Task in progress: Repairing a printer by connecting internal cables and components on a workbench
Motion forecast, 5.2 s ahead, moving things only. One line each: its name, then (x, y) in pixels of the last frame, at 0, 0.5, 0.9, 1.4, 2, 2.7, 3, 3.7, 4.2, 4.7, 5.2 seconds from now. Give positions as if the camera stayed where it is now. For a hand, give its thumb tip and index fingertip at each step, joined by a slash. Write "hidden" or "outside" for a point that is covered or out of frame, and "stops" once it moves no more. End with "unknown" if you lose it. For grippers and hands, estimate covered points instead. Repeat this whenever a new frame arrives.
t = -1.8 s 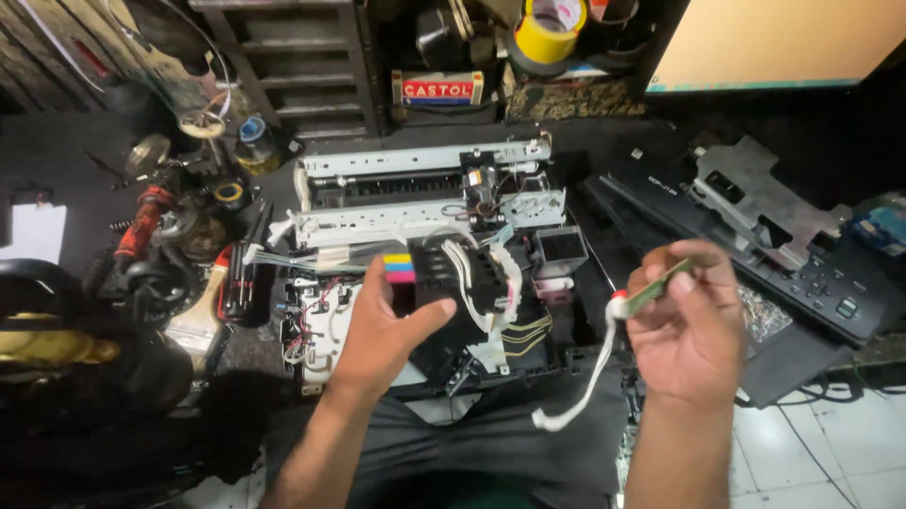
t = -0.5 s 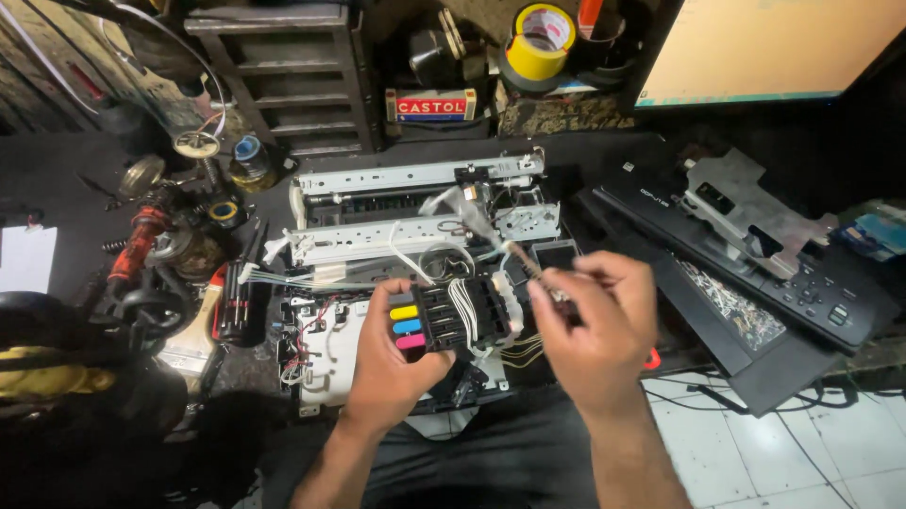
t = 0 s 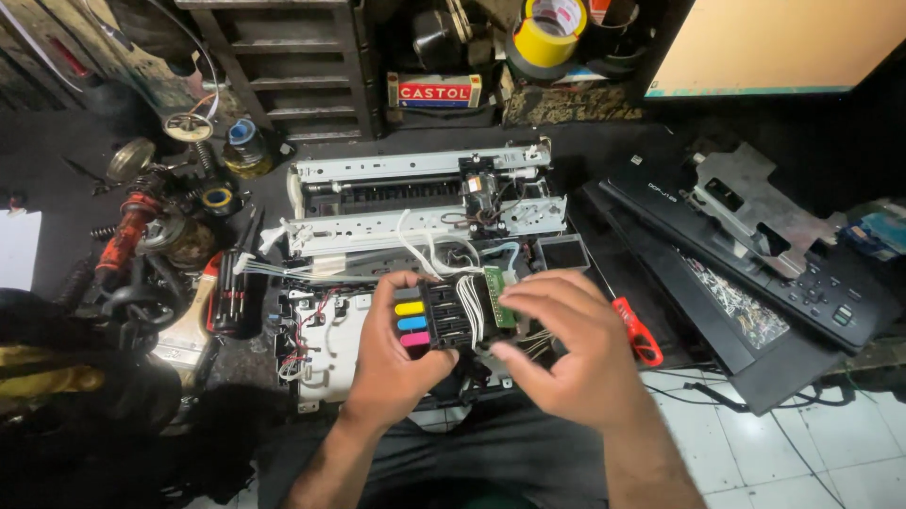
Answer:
black ink cartridge holder with colored tabs: (444, 314) (449, 315) (450, 310) (443, 309) (447, 307) (449, 304) (446, 298) (444, 298) (461, 301) (467, 302) (459, 294)
left hand: (453, 349)/(426, 286) (451, 355)/(440, 285) (448, 348)/(440, 287) (429, 350)/(429, 275) (435, 350)/(435, 276) (441, 349)/(436, 276) (441, 346)/(436, 270) (444, 343)/(432, 266) (453, 335)/(447, 268) (459, 338)/(453, 266) (459, 329)/(443, 258)
right hand: (487, 342)/(501, 300) (507, 306)/(474, 257) (505, 294)/(488, 270) (508, 296)/(493, 278) (505, 297)/(483, 276) (507, 284)/(485, 268) (507, 283)/(491, 270) (506, 286)/(491, 264) (510, 347)/(495, 256) (519, 348)/(500, 261) (514, 347)/(496, 229)

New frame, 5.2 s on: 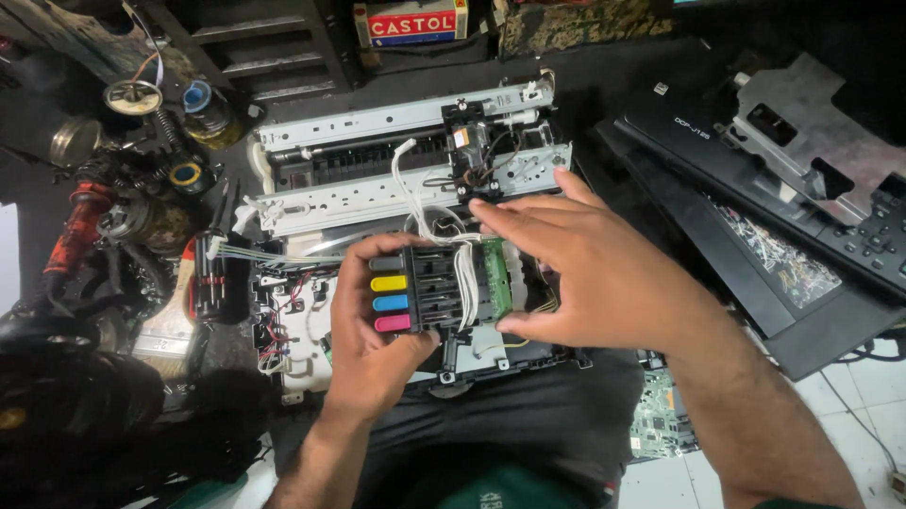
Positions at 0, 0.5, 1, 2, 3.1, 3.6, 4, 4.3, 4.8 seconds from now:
black ink cartridge holder with colored tabs: (429, 287) (454, 279) (552, 264) (611, 294) (600, 299) stops
narrow green circuit board with white cable: (497, 280) (523, 265) (581, 214) (578, 219) (577, 232) (579, 246) (581, 246) stops
left hand: (430, 329)/(406, 246) (462, 320)/(427, 247) (571, 318)/(507, 249) (526, 283)/(521, 243) (550, 249)/(538, 235) (556, 265)/(552, 238) (551, 261)/(555, 240) (548, 258)/(560, 245) (549, 257)/(552, 249)
right hand: (503, 337)/(474, 202) (526, 345)/(498, 200) (581, 349)/(609, 224) (602, 322)/(640, 179) (626, 339)/(622, 206) (633, 339)/(609, 217) (610, 333)/(620, 224) (612, 344)/(612, 226) (606, 342)/(608, 235)

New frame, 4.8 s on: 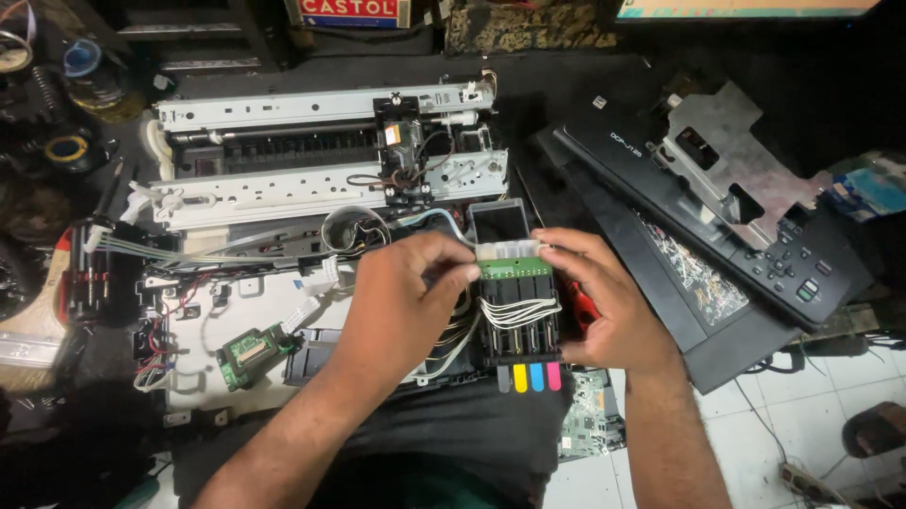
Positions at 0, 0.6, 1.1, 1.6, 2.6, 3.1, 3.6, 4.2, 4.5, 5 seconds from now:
black plastic module with wires: (314, 356) (314, 356) (314, 356) (314, 356) (314, 356) (314, 356) (314, 356) (314, 356) (327, 367) (333, 353)
left hand: (472, 274)/(477, 265) (473, 261)/(474, 261) (473, 262)/(458, 219) (491, 259)/(493, 234) (486, 271)/(478, 237) (485, 276)/(474, 221) (490, 284)/(475, 266) (479, 345)/(464, 294) (463, 372)/(453, 301) (446, 323)/(446, 317)
right hand: (527, 365)/(536, 253) (521, 356)/(541, 252) (520, 358)/(536, 263) (538, 359)/(546, 256) (545, 360)/(532, 262) (543, 343)/(531, 258) (531, 370)/(540, 268) (564, 349)/(541, 330) stops

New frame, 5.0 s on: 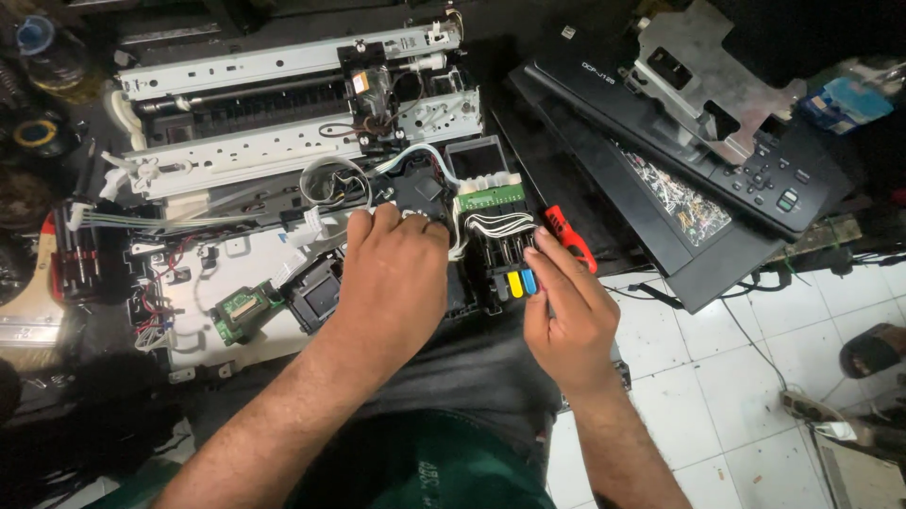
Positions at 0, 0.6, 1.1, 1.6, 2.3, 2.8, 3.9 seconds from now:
left hand: (431, 262)/(430, 257) (459, 258)/(429, 254) (456, 258)/(432, 258) (446, 255)/(429, 245) (473, 280)/(451, 222) (470, 278)/(450, 238) (351, 270)/(346, 218)
right hand: (545, 275)/(524, 251) (535, 277)/(524, 249) (494, 292)/(514, 254) (510, 275)/(505, 262) (496, 266)/(489, 213) (486, 273)/(485, 227) (587, 245)/(584, 232)

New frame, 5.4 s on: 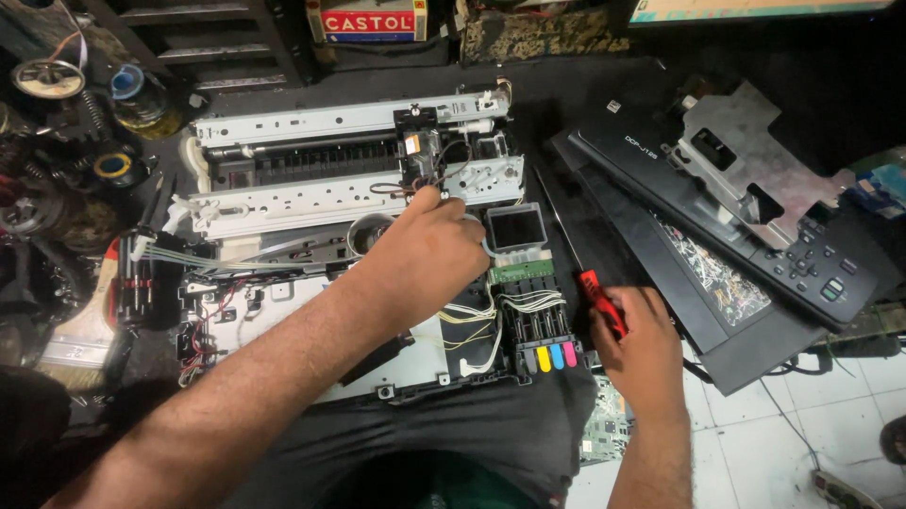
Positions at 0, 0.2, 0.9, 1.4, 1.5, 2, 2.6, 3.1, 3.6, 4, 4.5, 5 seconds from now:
red-handled screwdriver: (587, 277) (586, 277) (585, 277) (586, 276) (585, 277) (586, 276) (587, 280) (592, 283) (596, 284) (603, 288) (590, 280) (671, 303)
small silver screw: hidden hidden hidden hidden hidden hidden hidden hidden (384, 283) (383, 278) (384, 277) (382, 326)
left hand: (459, 253)/(456, 274) (445, 250)/(449, 268) (403, 228)/(407, 254) (404, 234)/(413, 256) (410, 236)/(417, 254) (412, 207)/(428, 235) (314, 317)/(319, 299) (392, 279)/(393, 283) (394, 287)/(366, 255) (381, 276)/(376, 277) (393, 276)/(375, 280) (389, 326)/(379, 317)
right hand: (591, 317)/(605, 302) (590, 317)/(604, 301) (602, 325)/(606, 298) (603, 326)/(606, 296) (606, 325)/(605, 295) (600, 320)/(607, 307) (601, 322)/(608, 296) (608, 322)/(613, 294) (615, 324)/(617, 293) (615, 332)/(619, 300) (591, 323)/(613, 292) (710, 339)/(726, 320)

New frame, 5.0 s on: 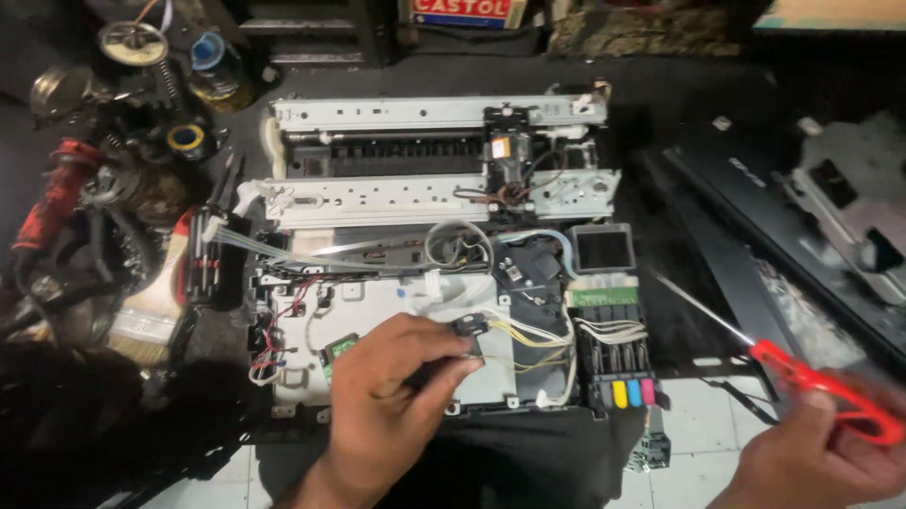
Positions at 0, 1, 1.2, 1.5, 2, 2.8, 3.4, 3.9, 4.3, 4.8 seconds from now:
red-handled screwdriver: (764, 352) (760, 257) (754, 263) (791, 270) outside outside outside outside (838, 406) (804, 385)
small silver screw: (471, 356) (441, 309) (453, 317) (469, 326) (561, 361) (588, 378) hidden hidden hidden hidden
left hand: (479, 356)/(469, 347) (434, 312)/(443, 303) (455, 321)/(453, 313) (469, 339)/(470, 312) (564, 368)/(564, 359) (588, 378)/(586, 375) (567, 314)/(595, 330) (579, 284)/(616, 279) (638, 300)/(665, 296) (638, 295)/(651, 295)
right hand: (807, 398)/(830, 381) (821, 252)/(817, 241) (801, 262)/(806, 253) (859, 256)/outside outside unknown

